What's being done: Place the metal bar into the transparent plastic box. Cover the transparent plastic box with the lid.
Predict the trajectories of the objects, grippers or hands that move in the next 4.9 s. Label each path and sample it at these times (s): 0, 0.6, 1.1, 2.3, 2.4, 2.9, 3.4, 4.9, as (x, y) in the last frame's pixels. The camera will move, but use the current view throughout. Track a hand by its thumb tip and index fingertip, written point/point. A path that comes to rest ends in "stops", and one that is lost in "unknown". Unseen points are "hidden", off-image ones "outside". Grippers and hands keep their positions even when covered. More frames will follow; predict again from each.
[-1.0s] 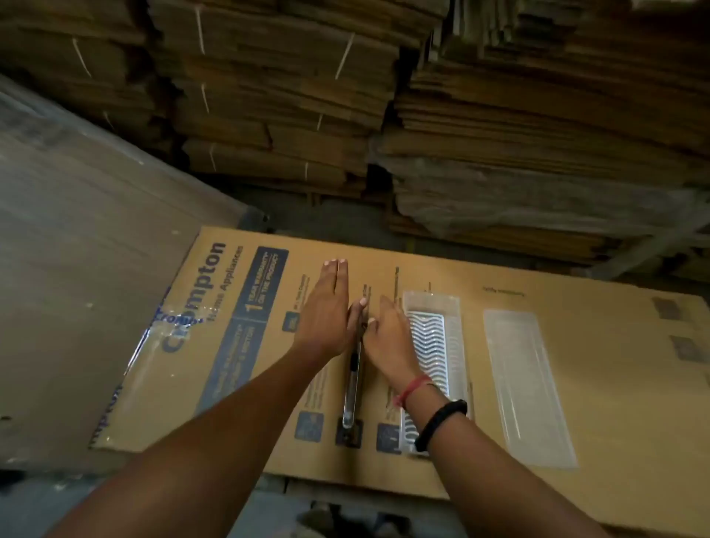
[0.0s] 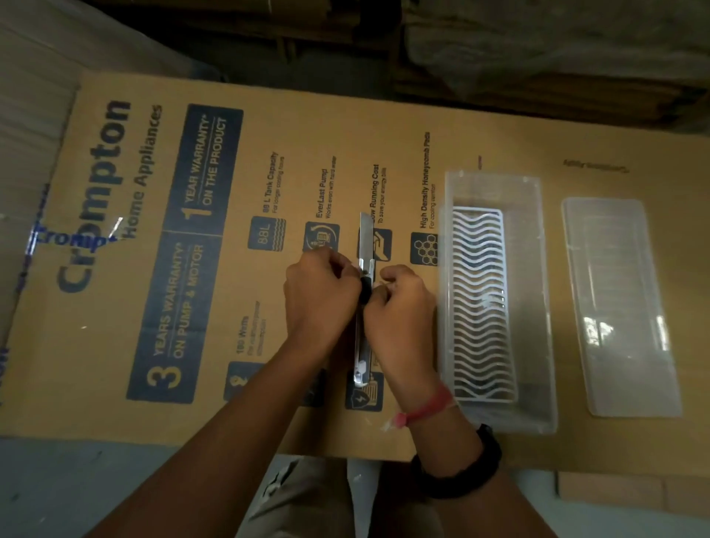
metal bar (utility knife): (364, 300) (367, 295) (366, 295) (486, 298) (495, 301) (505, 287) (479, 290) hidden
left hand: (349, 265)/(355, 268) (359, 260)/(367, 268) (356, 250)/(363, 266) (475, 285)/(479, 282) (487, 290)/(489, 284) (500, 286)/(510, 288) (487, 265)/(485, 262) (665, 280)/(649, 261)
right hand: (386, 282)/(384, 266) (377, 274)/(380, 267) (368, 281)/(365, 274) (482, 319)/(494, 324) (492, 318)/(499, 322) (494, 320)/(492, 305) (467, 311)/(479, 295) (580, 304)/(633, 265)

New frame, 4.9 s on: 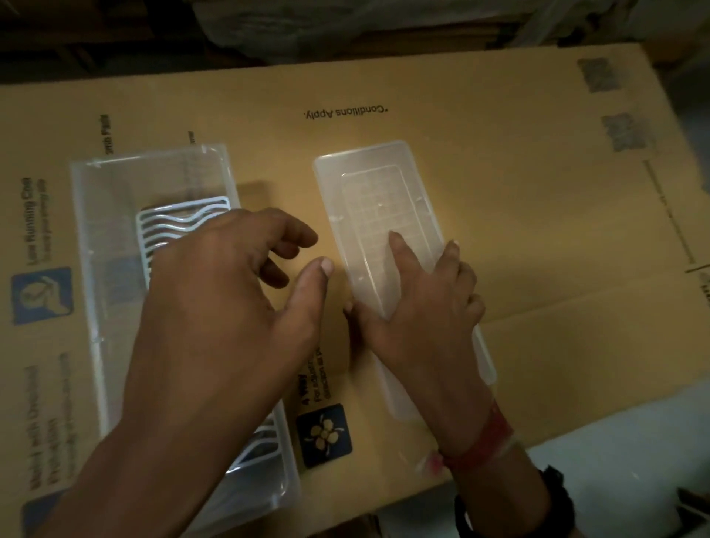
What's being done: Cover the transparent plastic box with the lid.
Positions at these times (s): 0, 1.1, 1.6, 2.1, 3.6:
transparent plastic lid: (399, 275) (182, 328) (192, 324) (203, 316) (221, 332)
left hand: (337, 257)/(331, 232) outside/(50, 300) (82, 245)/(68, 307) (73, 257)/(99, 289) (44, 143)/(81, 196)
right hand: (347, 294)/(398, 226) (29, 386)/(146, 270) (82, 388)/(209, 279) (208, 381)/(257, 392) (216, 134)/(224, 165)

